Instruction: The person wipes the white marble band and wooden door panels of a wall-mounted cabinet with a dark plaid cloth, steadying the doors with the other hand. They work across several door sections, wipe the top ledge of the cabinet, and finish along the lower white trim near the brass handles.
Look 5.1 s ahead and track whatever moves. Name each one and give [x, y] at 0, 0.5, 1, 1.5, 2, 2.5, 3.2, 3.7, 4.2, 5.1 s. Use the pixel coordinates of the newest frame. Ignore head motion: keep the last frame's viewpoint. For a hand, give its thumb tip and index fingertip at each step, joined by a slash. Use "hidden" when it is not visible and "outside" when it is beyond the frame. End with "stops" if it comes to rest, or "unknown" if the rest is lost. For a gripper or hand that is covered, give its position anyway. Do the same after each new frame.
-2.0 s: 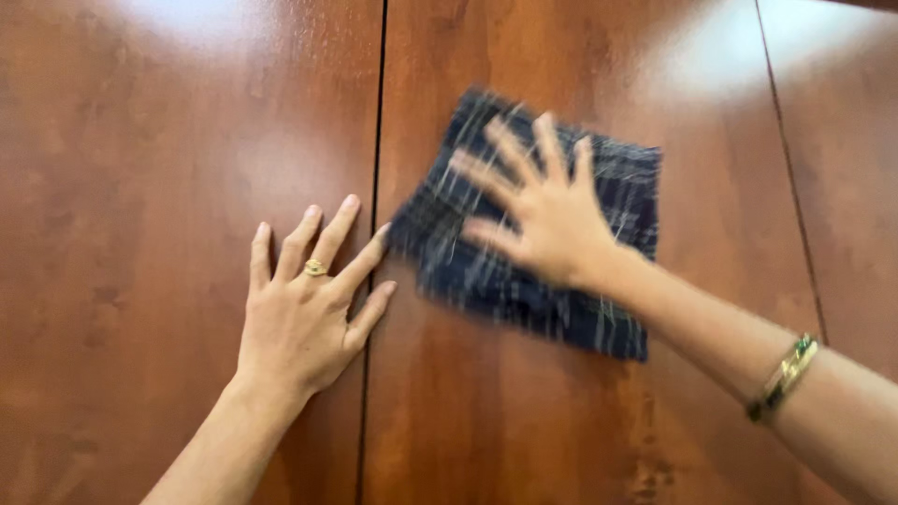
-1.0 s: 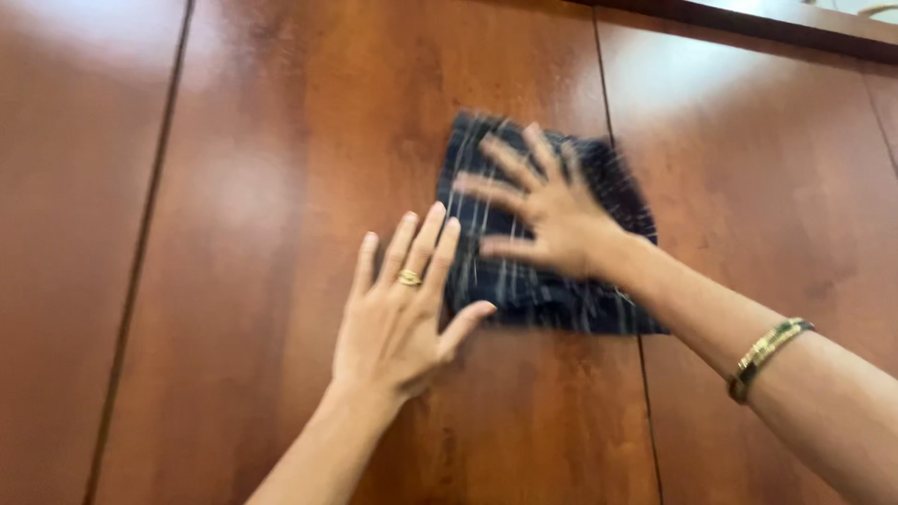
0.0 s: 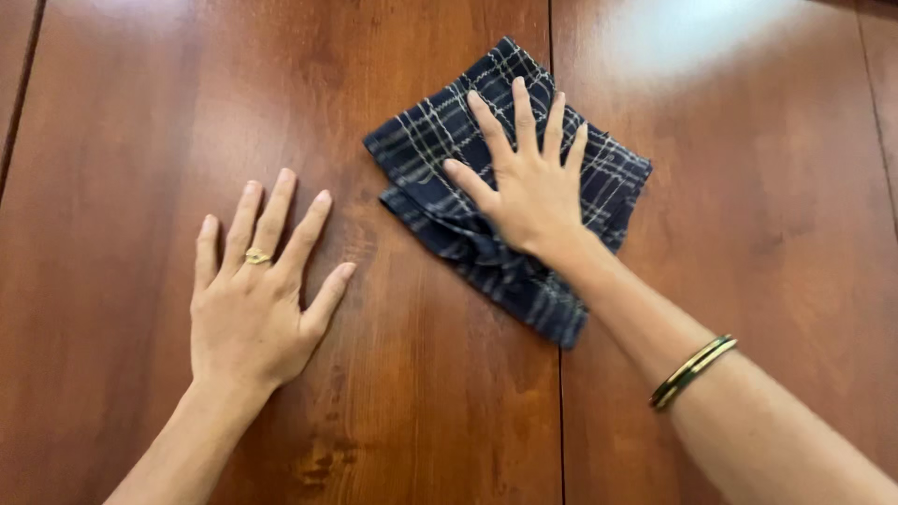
dark plaid cloth: [515, 189] [502, 246] [340, 235] [323, 157] [188, 255] [228, 200] [359, 166] [411, 229] [448, 284] [557, 319]
left hand: [346, 269]/[321, 197] [315, 317]/[305, 239] [186, 314]/[151, 260] [92, 332]/[48, 255] [17, 326]/outside [23, 326]/outside [117, 340]/[89, 258] [116, 343]/[89, 259] [148, 321]/[101, 264] [365, 397]/[360, 306]
right hand: [445, 178]/[467, 101] [436, 262]/[426, 182] [262, 242]/[278, 152] [230, 141]/[254, 61] [84, 298]/[70, 194] [115, 205]/[144, 110] [262, 157]/[289, 75] [357, 256]/[333, 182] [391, 307]/[368, 233] [513, 347]/[476, 272]

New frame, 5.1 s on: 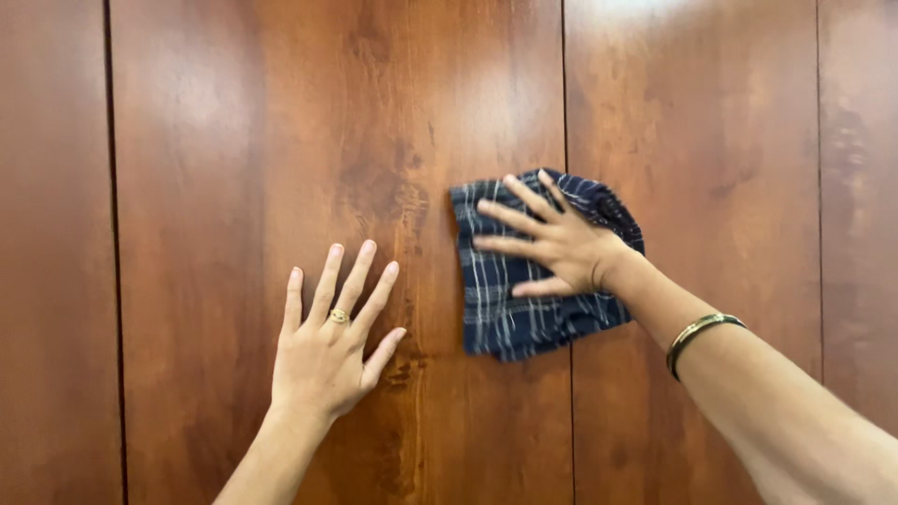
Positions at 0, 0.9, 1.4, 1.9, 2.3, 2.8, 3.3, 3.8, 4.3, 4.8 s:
dark plaid cloth: [543, 264] [511, 181] [418, 283] [321, 230] [302, 201] [255, 320] [307, 244] [384, 215] [412, 334] [480, 223]
left hand: [400, 331]/[391, 263] [399, 328]/[385, 265] [267, 304]/[231, 263] [172, 324]/[130, 267] [137, 322]/[117, 273] [139, 325]/[76, 274] [157, 330]/[109, 288] [205, 350]/[189, 286] [199, 350]/[187, 287] [202, 337]/[183, 286]
right hand: [509, 287]/[477, 228] [468, 174]/[482, 108] [390, 309]/[344, 256] [255, 242]/[266, 155] [240, 234]/[226, 139] [212, 357]/[161, 279] [239, 242]/[256, 160] [331, 227]/[319, 158] [389, 361]/[343, 315] [433, 212]/[445, 148]

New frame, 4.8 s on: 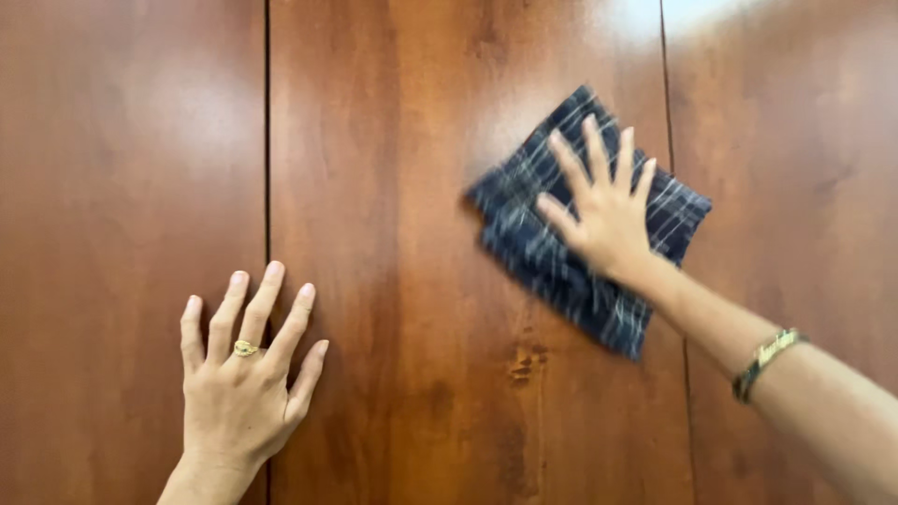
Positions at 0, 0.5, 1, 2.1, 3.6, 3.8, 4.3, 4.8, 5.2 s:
dark plaid cloth: [589, 222] [627, 249] [659, 351] [652, 297] [493, 310] [435, 251] [387, 439] [369, 377] [432, 344]
left hand: [321, 338]/[304, 285] [560, 365]/[538, 297] [572, 381]/[531, 301] [579, 375]/[531, 303] [287, 392]/[260, 323] [276, 388]/[246, 324] [244, 388]/[225, 322] [247, 392]/[213, 325] [298, 405]/[301, 345]
right hand: [537, 212]/[551, 146] [569, 262]/[562, 193] [614, 326]/[651, 259] [595, 282]/[612, 215] [441, 315]/[437, 236] [390, 250]/[391, 171] [365, 460]/[304, 411] [319, 393]/[295, 308] [391, 386]/[344, 329]

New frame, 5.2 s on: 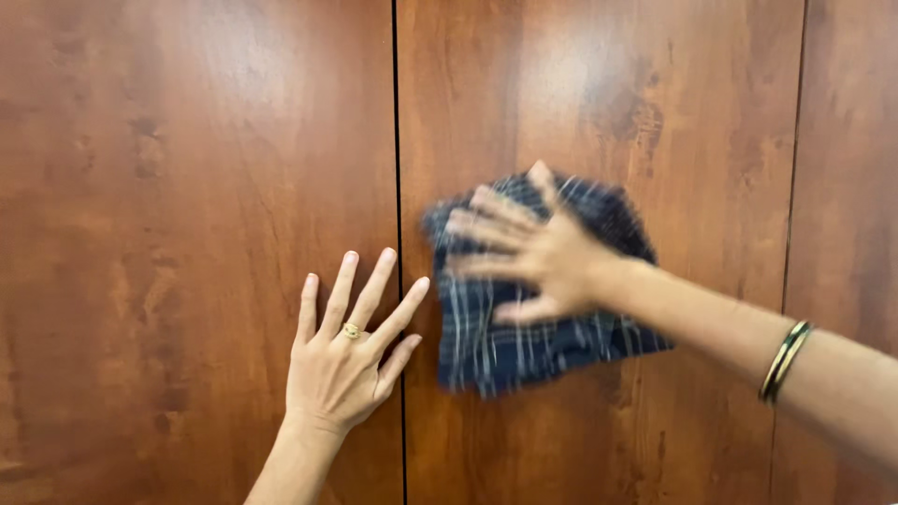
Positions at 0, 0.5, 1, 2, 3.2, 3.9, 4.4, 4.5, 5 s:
dark plaid cloth: [540, 281] [613, 367] [652, 257] [700, 402] [649, 295] [593, 286] [559, 371] [564, 329] [474, 370]
left hand: [414, 332]/[418, 277] [407, 334]/[410, 284] [472, 325]/[432, 286] [611, 387]/[608, 316] [594, 357]/[543, 293] [385, 361]/[346, 301] [390, 369]/[364, 309] [392, 370]/[367, 308] [351, 359]/[348, 306]
right hand: [496, 319]/[454, 263] [587, 383]/[545, 334] [602, 251]/[626, 177] [665, 361]/[723, 306] [605, 291]/[632, 220] [537, 292]/[556, 215] [516, 381]/[505, 318] [513, 332]/[515, 269] [441, 386]/[410, 341]

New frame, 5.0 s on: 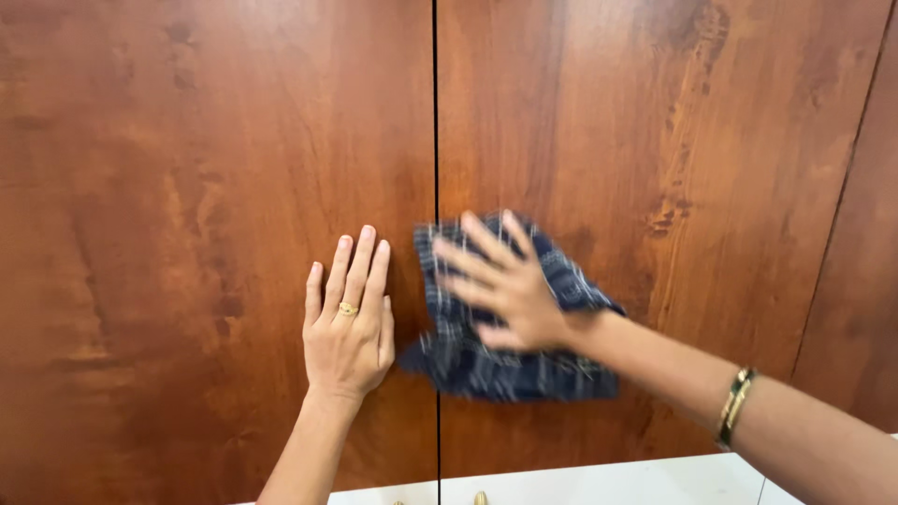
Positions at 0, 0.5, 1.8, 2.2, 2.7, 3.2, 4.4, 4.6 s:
dark plaid cloth: [508, 311] [522, 254] [680, 253] [681, 340] [757, 277] [748, 328] [660, 355] [670, 329]
left hand: [384, 297]/[380, 243] [382, 297]/[379, 244] [369, 308]/[359, 255] [395, 291]/[366, 255] [616, 317]/[605, 266] [592, 331]/[583, 284] [556, 358]/[545, 297] [468, 356]/[456, 300]
right hand: [474, 326]/[443, 280] [474, 268]/[460, 197] [625, 277]/[602, 221] [635, 355]/[610, 305] [697, 269]/[744, 199] [693, 317]/[738, 254] [607, 355]/[606, 291] [611, 335]/[625, 266]

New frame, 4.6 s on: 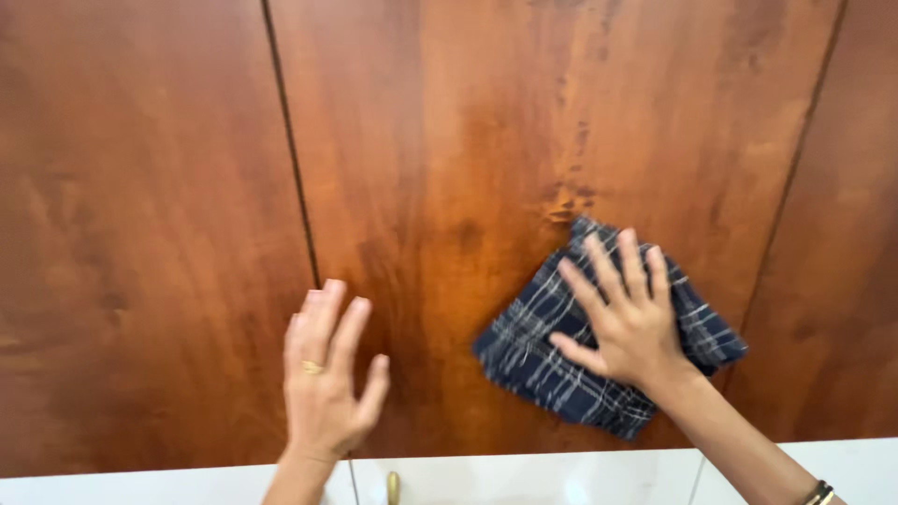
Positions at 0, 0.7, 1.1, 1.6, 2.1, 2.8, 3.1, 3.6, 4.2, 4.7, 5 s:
dark plaid cloth: [606, 330] [497, 294] [383, 347] [403, 287] [421, 337] [570, 308] [588, 323] [704, 289] [688, 398] [697, 427] [633, 335]
left hand: [380, 355]/[357, 300] [306, 331]/[269, 287] [302, 345]/[277, 297] [298, 359]/[283, 314] [299, 357]/[280, 312] [298, 352]/[266, 314] [341, 343]/[286, 313] [506, 390]/[503, 343] [532, 398]/[530, 352] [535, 396]/[533, 353] [521, 406]/[518, 362]
right hand: [546, 332]/[562, 259] [443, 293]/[456, 216] [351, 357]/[322, 300] [357, 310]/[352, 238] [379, 353]/[361, 290] [518, 320]/[512, 256] [542, 322]/[560, 256] [649, 292]/[682, 220] [650, 381]/[705, 323] [651, 411]/[689, 351] [592, 329]/[635, 266]

